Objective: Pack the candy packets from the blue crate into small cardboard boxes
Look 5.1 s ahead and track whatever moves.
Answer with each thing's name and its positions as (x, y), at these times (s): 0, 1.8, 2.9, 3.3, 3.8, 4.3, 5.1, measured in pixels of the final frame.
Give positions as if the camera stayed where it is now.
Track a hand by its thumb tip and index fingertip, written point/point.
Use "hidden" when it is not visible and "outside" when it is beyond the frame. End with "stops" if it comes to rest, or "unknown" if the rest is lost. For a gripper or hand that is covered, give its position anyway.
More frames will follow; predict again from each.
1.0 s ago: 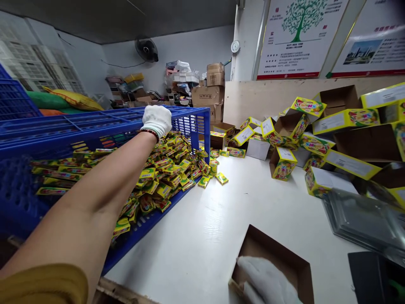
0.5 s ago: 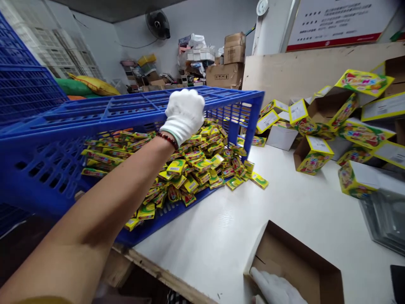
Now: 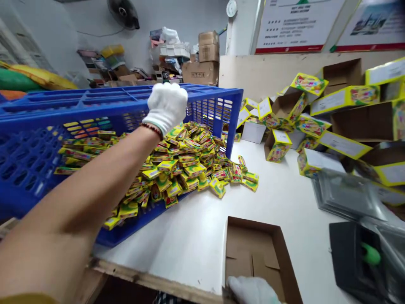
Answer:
blue plastic crate: (120, 152) (238, 153) stops
small open cardboard box: (258, 263) (284, 258) (328, 255) stops
yellow candy packet: hidden (266, 183) (361, 261) (294, 261) (297, 269) stops
yellow candy packet: hidden hidden hidden (245, 195) (248, 199) (284, 225) (270, 243)
left hand: (192, 98)/(183, 96) (254, 197)/(257, 188) (283, 247)/(282, 247) (250, 201)/(245, 190) (248, 208)/(249, 183) (249, 219)/(244, 210) (246, 243)/(242, 225)
right hand: (238, 293)/(231, 289) (274, 294)/(262, 285) (300, 245)/(289, 236) (278, 260)/(275, 254) (273, 247)/(271, 244) (293, 232)/(288, 229) (284, 243)/(277, 237)

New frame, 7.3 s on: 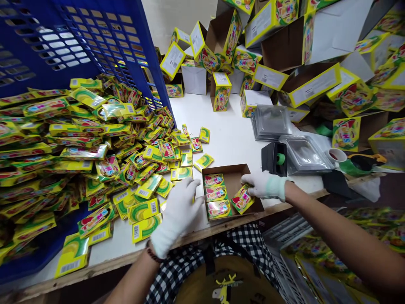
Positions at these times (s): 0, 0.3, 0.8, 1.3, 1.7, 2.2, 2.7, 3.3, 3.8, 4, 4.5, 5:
yellow candy packet: (243, 198) (240, 203) (242, 203) (239, 206) (242, 207) stops
yellow candy packet: hidden (176, 216) (206, 186) (221, 183) (228, 182) (239, 190) (236, 190) stops
yellow candy packet: hidden (187, 185) (187, 185) (187, 185) (187, 185) (191, 184) (183, 180) (228, 179) (232, 176) (232, 180) stops
left hand: (203, 197)/(202, 184) (179, 208)/(182, 193) (200, 187)/(206, 181) (220, 183)/(219, 182) (228, 183)/(226, 180) (188, 190)/(188, 182) (180, 180)/(186, 178) (223, 182)/(222, 173) (238, 210)/(229, 208) (238, 210)/(229, 209) (236, 208)/(231, 209) (180, 178)/(185, 170)
right hand: (250, 191)/(243, 185) (245, 199)/(241, 193) (249, 199)/(243, 191) (243, 206)/(236, 197) (231, 180)/(229, 167) (243, 187)/(235, 180) (241, 191)/(231, 185) (236, 172)/(231, 171) (239, 171)/(234, 171) (238, 170)/(235, 170) (236, 179)/(233, 180) (237, 187)/(229, 179)

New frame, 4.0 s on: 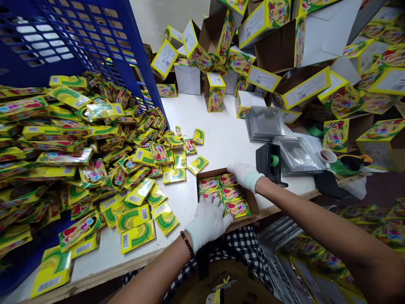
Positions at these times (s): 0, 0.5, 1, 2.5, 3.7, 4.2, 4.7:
stack of yellow candy packets: hidden hidden hidden (172, 252) (159, 245) (159, 237) (151, 237)
left hand: (233, 216)/(224, 213) (231, 213)/(226, 214) (174, 182)/(179, 174) (162, 210)/(167, 202) (145, 225)/(147, 236) (139, 241)/(134, 223) (122, 229)/(139, 210)
right hand: (233, 173)/(230, 173) (231, 182)/(229, 183) (232, 191)/(224, 183) (182, 251)/(176, 244) (169, 241)/(158, 245) (170, 239)/(161, 216) (149, 248)/(156, 214)

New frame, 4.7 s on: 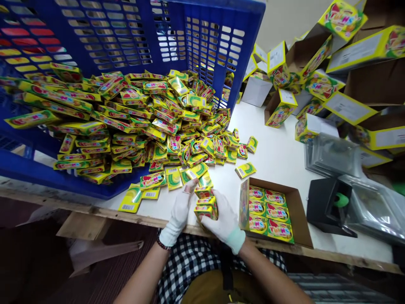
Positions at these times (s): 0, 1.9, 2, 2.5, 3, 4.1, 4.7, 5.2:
stack of yellow candy packets: (206, 207) (262, 216) (261, 217) (255, 221) (263, 225) stops
stack of yellow candy packets: hidden hidden hidden (206, 175) (229, 203) (197, 213) (195, 214) (198, 210)
left hand: (190, 189)/(199, 182) (250, 206)/(249, 197) (253, 209)/(248, 197) (211, 187)/(209, 176) (213, 196)/(218, 200) (191, 182)/(188, 169) (183, 182)/(178, 173) (194, 190)/(197, 196)
right hand: (201, 215)/(210, 191) (253, 209)/(255, 219) (252, 208)/(255, 219) (247, 213)/(250, 222) (229, 205)/(224, 196) (206, 219)/(199, 207) (198, 223)/(195, 204) (199, 226)/(196, 207)

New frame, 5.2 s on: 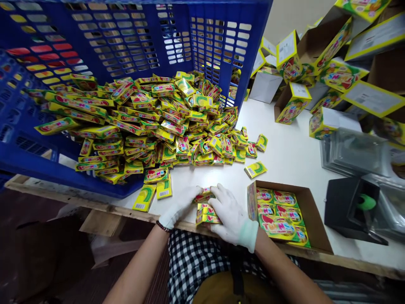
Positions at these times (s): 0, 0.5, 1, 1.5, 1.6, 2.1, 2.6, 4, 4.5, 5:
stack of yellow candy packets: (207, 209) (207, 210) (267, 195) (272, 199) (272, 200) (267, 200) (271, 203) (262, 205) stops
stack of yellow candy packets: hidden hidden hidden hidden hidden hidden hidden (208, 204) (200, 193) (203, 203)
left hand: (203, 190)/(206, 196) (198, 194)/(203, 188) (228, 200)/(230, 192) (273, 240)/(281, 239) (274, 240)/(280, 238) (277, 238)/(282, 238) (194, 156)/(189, 148) (172, 194)/(163, 184) (190, 201)/(197, 196) (168, 193)/(170, 184)
right hand: (209, 226)/(205, 206) (208, 225)/(210, 194) (267, 205)/(262, 180) (265, 199)/(264, 203) (263, 200)/(261, 203) (256, 197)/(256, 202) (263, 194)/(257, 194) (214, 208)/(209, 199) (200, 185)/(196, 186) (202, 207)/(200, 194)

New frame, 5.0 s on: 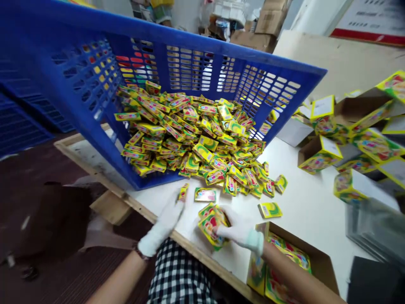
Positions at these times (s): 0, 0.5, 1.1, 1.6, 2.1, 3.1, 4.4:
stack of yellow candy packets: (214, 225) (226, 202) (220, 222) (222, 224) (209, 220) (233, 212) (285, 234)
left hand: (184, 201)/(186, 192) (221, 199)/(226, 199) (201, 219)/(207, 205) (183, 199)/(184, 199) (202, 210)/(204, 200) unknown
right hand: (213, 230)/(212, 214) (224, 205)/(235, 193) (225, 239)/(225, 210) (223, 232)/(222, 218) (213, 236)/(211, 209) (237, 229)/(236, 197) (280, 227)/(275, 228)

